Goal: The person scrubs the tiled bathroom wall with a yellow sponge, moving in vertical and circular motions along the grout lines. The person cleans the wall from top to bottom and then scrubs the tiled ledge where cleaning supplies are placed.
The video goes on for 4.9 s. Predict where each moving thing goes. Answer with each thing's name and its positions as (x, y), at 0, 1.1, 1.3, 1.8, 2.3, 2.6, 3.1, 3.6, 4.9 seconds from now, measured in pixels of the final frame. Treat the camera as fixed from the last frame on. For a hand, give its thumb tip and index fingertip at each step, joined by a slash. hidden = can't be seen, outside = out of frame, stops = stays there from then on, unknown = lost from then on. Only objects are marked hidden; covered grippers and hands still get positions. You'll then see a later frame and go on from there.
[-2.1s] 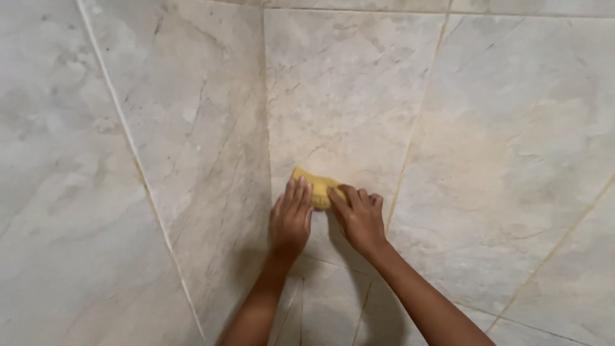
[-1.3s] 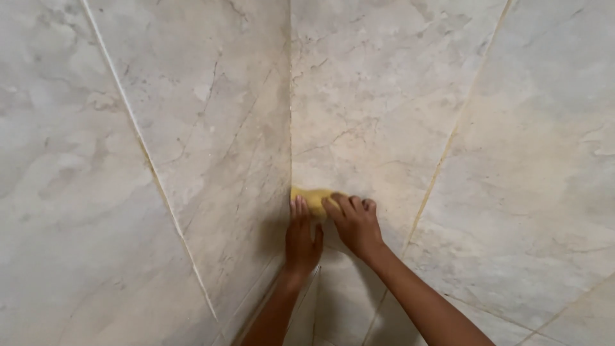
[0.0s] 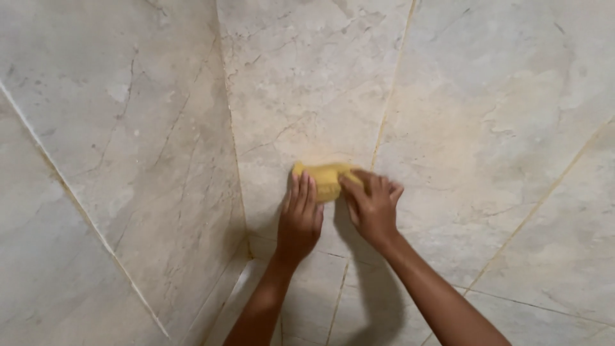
yellow sponge: (327, 182) (338, 198) (338, 201) (332, 260) (303, 176) (269, 192) (272, 252) (261, 230) (330, 269)
left hand: (319, 204)/(311, 179) (329, 219)/(319, 189) (327, 220)/(322, 195) (323, 281)/(317, 254) (303, 196)/(286, 166) (267, 206)/(252, 183) (274, 266)/(269, 252) (258, 258)/(249, 231) (322, 294)/(312, 266)
right hand: (344, 194)/(341, 179) (357, 214)/(354, 198) (358, 220)/(353, 203) (349, 272)/(341, 258) (317, 196)/(316, 179) (283, 207)/(281, 192) (289, 262)/(281, 250) (277, 244)/(272, 232) (345, 283)/(340, 270)

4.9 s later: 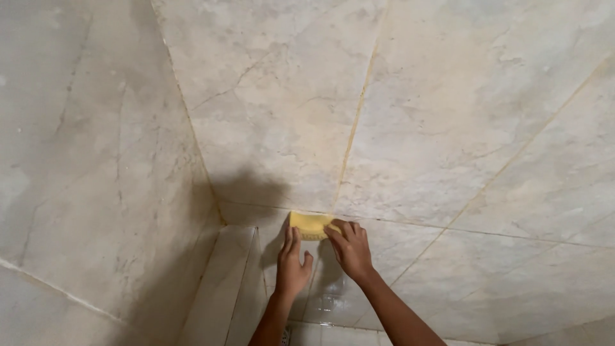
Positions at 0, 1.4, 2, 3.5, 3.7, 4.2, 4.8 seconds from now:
yellow sponge: (313, 226) (410, 205) (458, 230) (568, 266) (547, 264) (537, 271) (567, 224)
left hand: (306, 251)/(293, 225) (399, 228)/(398, 192) (446, 258)/(436, 224) (558, 286)/(542, 246) (535, 282)/(525, 247) (524, 287)/(509, 249) (561, 248)/(553, 213)
right hand: (331, 238)/(325, 226) (422, 222)/(425, 210) (486, 239)/(476, 227) (571, 282)/(598, 260) (553, 283)/(580, 262) (547, 288)/(573, 271) (577, 238)/(592, 221)

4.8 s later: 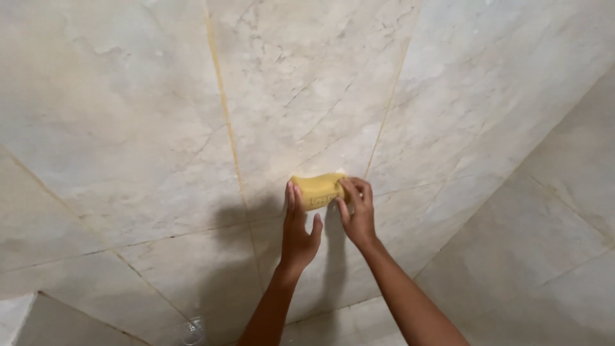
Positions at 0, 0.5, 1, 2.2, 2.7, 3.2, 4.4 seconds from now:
yellow sponge: (319, 190) (356, 200) (407, 184) (481, 176) (488, 145) (474, 138) (350, 223)
left hand: (317, 214)/(295, 185) (363, 219)/(335, 201) (411, 197)/(394, 175) (488, 204)/(473, 174) (493, 170)/(478, 141) (469, 167)/(458, 136) (354, 251)/(325, 230)
right hand: (339, 199)/(341, 180) (374, 202)/(373, 186) (415, 194)/(417, 180) (491, 183)/(491, 172) (497, 153)/(504, 137) (486, 143)/(495, 126) (362, 224)/(361, 205)

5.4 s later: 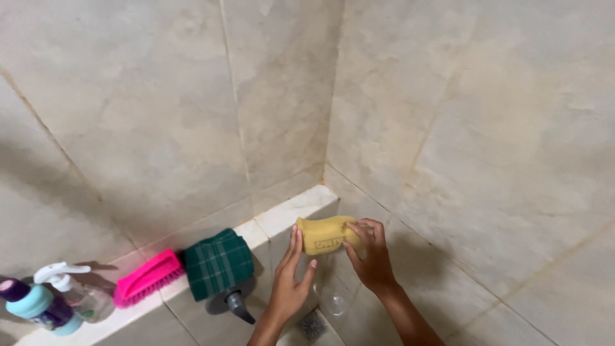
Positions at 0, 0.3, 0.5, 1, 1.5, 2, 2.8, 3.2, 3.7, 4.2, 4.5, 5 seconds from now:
yellow sponge: (328, 235) (304, 209) (303, 181) (316, 40) (316, 49) (303, 53) (278, 100) (281, 104) (294, 111) (312, 126) (314, 126) (321, 122)
left hand: (314, 262)/(296, 226) (293, 235)/(276, 202) (294, 208)/(276, 175) (311, 80)/(301, 34) (307, 84)/(301, 46) (296, 83)/(284, 43) (273, 128)/(255, 99) (274, 135)/(262, 108) (293, 134)/(279, 111) (311, 157)/(298, 134) (314, 158)/(299, 134) (318, 141)/(310, 117)
right hand: (345, 244)/(349, 224) (319, 222)/(322, 203) (313, 198)/(320, 172) (323, 63)/(333, 26) (322, 70)/(324, 43) (307, 70)/(311, 44) (289, 113)/(287, 92) (295, 114)/(289, 96) (306, 120)/(301, 105) (322, 138)/(319, 123) (325, 133)/(321, 121) (324, 139)/(327, 120)

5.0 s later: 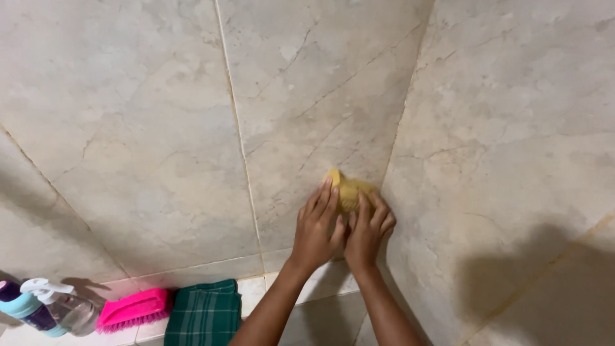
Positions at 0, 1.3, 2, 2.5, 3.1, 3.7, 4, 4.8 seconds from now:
yellow sponge: (351, 193) (289, 242) (292, 264) (321, 232) (328, 259) (331, 253) (340, 245) (335, 256)
left hand: (339, 218)/(333, 185) (277, 268)/(266, 245) (281, 288)/(268, 263) (312, 261)/(300, 230) (320, 286)/(310, 261) (324, 288)/(310, 255) (333, 275)/(322, 243) (328, 288)/(316, 257)
right hand: (353, 212)/(360, 191) (302, 252)/(293, 238) (304, 274)/(296, 260) (333, 244)/(328, 230) (336, 270)/(331, 256) (339, 264)/(337, 253) (350, 254)/(348, 240) (341, 269)/(340, 252)

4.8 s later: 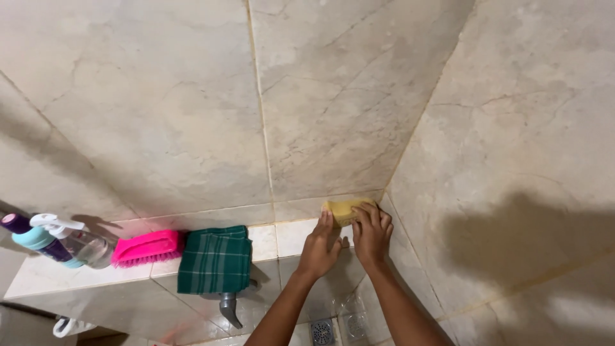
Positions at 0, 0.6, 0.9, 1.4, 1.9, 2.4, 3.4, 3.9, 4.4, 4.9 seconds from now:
yellow sponge: (348, 211) (292, 215) (247, 211) (211, 141) (221, 179) (192, 62) (157, 15) outside (23, 101) (54, 129)
left hand: (338, 242)/(328, 211) (284, 244)/(267, 215) (246, 240)/(218, 213) (208, 200)/(175, 161) (210, 216)/(181, 180) (184, 113)/(124, 44) (141, 67)/outside (51, 11)/outside (33, 139)/outside (45, 163)/outside
right hand: (353, 224)/(354, 207) (298, 227)/(298, 213) (261, 222)/(257, 208) (229, 157)/(223, 135) (238, 194)/(230, 174) (225, 87)/(202, 49) (194, 58)/(174, 7) (106, 9)/outside (73, 124)/(21, 90) (104, 151)/(64, 125)

